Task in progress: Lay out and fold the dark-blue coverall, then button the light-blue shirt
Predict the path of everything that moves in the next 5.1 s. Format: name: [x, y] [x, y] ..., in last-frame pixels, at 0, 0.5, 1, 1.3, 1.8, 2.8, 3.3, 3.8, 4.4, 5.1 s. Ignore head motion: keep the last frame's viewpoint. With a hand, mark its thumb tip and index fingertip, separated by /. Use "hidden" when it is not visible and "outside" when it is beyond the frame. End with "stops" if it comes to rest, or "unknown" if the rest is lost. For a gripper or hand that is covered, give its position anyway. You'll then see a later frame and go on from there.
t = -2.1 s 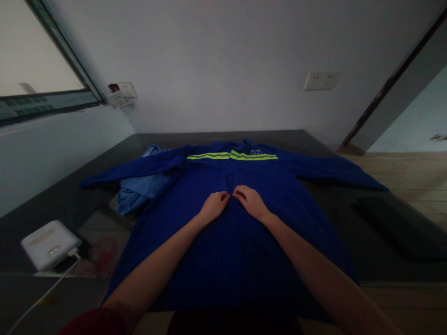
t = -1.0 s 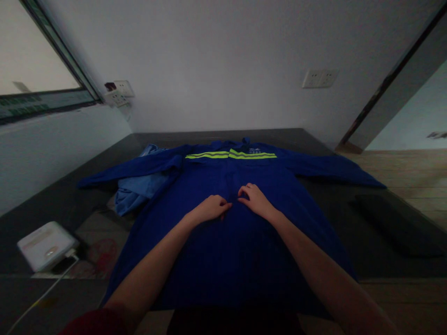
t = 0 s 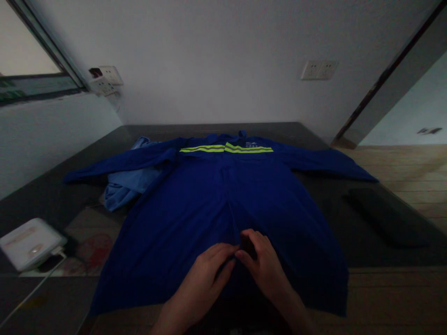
left hand: [232, 260]/[242, 251] [234, 261]/[242, 261] [225, 236]/[224, 234] [226, 234]/[226, 235] [225, 233]/[225, 238] [225, 228]/[227, 231] [226, 228]/[227, 233] [222, 232]/[228, 235] [224, 226]/[224, 236] [226, 230]/[224, 237]
right hand: [234, 248]/[238, 241] [242, 243]/[239, 236] [251, 234]/[250, 228] [243, 236]/[238, 229] [240, 230]/[235, 227] [235, 229]/[228, 224] [235, 227]/[231, 227] [230, 229]/[228, 234] [229, 229]/[230, 235] [231, 224]/[231, 231]

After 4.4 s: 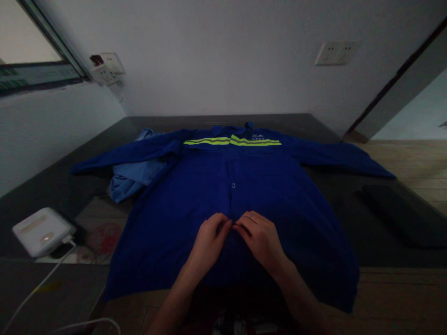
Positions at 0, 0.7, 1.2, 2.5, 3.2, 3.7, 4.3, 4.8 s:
left hand: [230, 221]/[230, 230] [231, 224]/[230, 231] [230, 225]/[228, 233] [242, 249]/[241, 251] [236, 267]/[240, 267] [238, 238]/[238, 233] [238, 249]/[238, 241] [240, 247]/[237, 243]
right hand: [235, 224]/[236, 230] [238, 218]/[237, 225] [239, 218]/[239, 226] [235, 289]/[241, 245] [263, 248]/[257, 243] [249, 216]/[247, 211] [257, 216]/[254, 214] [256, 220]/[254, 220]

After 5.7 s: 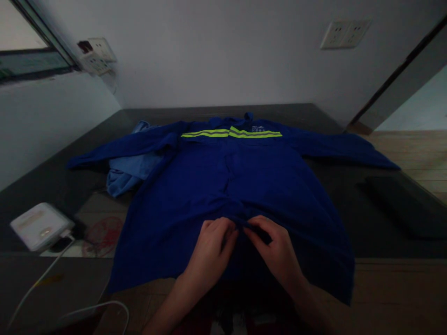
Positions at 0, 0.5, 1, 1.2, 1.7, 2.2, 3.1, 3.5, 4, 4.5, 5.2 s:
left hand: [235, 230]/[234, 239] [234, 230]/[234, 236] [232, 230]/[233, 237] [232, 228]/[232, 237] [233, 230]/[235, 236] [229, 232]/[236, 235] [232, 227]/[229, 239] [234, 232]/[232, 240] [233, 235]/[231, 244] [231, 233]/[232, 236] [145, 222]/[132, 217]
right hand: [247, 228]/[243, 229] [247, 230]/[237, 227] [245, 233]/[234, 227] [248, 222]/[237, 229] [243, 223]/[242, 229] [241, 231]/[242, 231] [241, 236]/[235, 240] [244, 229]/[243, 234] [245, 226]/[250, 234] [243, 229]/[242, 222] [331, 220]/[339, 228]

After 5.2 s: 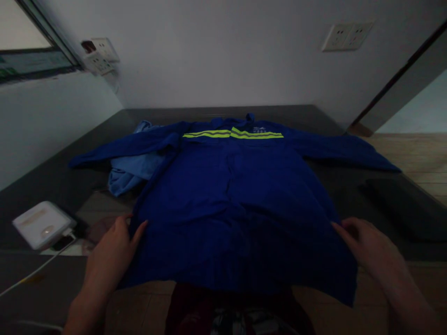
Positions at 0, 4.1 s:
left hand: [147, 222]/[134, 216] [141, 229]/[147, 231]
right hand: [333, 222]/[340, 230] [357, 228]/[345, 230]

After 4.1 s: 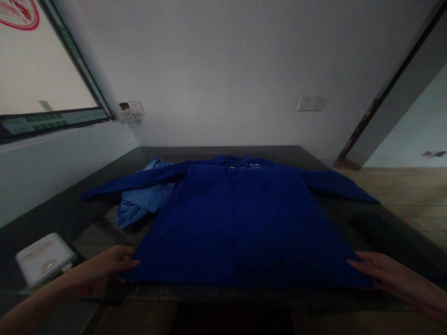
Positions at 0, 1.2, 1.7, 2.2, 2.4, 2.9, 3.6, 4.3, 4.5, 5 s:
dark-blue coverall jacket with reflective stripes: [234, 214] [233, 227] [232, 233] [233, 234] [233, 234] [233, 223] [233, 216] stops
left hand: [142, 263]/[145, 267] [157, 310]/[164, 287] [160, 311]/[167, 300] [195, 253]/[201, 260] [221, 188]/[224, 187] [223, 160]/[223, 159] [220, 165]/[223, 162] [222, 159]/[222, 160] [223, 159]/[221, 160] [221, 162]/[220, 161]

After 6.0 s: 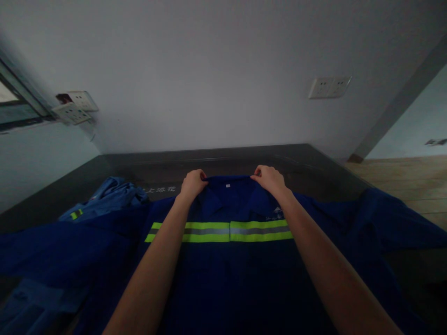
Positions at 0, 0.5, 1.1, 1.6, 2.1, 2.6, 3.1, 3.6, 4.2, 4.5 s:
left hand: [205, 183]/[205, 179] [204, 179]/[204, 176] [207, 177]/[207, 173] [237, 208]/[233, 214] [221, 219]/[225, 215] [231, 213]/[227, 215] [244, 216]/[232, 216] [240, 216]/[233, 214] [248, 200]/[244, 193] [250, 202]/[252, 193]
right hand: [251, 178]/[255, 176] [257, 177]/[256, 177] [250, 176]/[245, 175] [255, 174]/[248, 174] [254, 175]/[249, 175] [248, 178]/[250, 173] [249, 189]/[246, 179] [255, 173]/[252, 172] [250, 179]/[247, 181] [252, 177]/[248, 177]

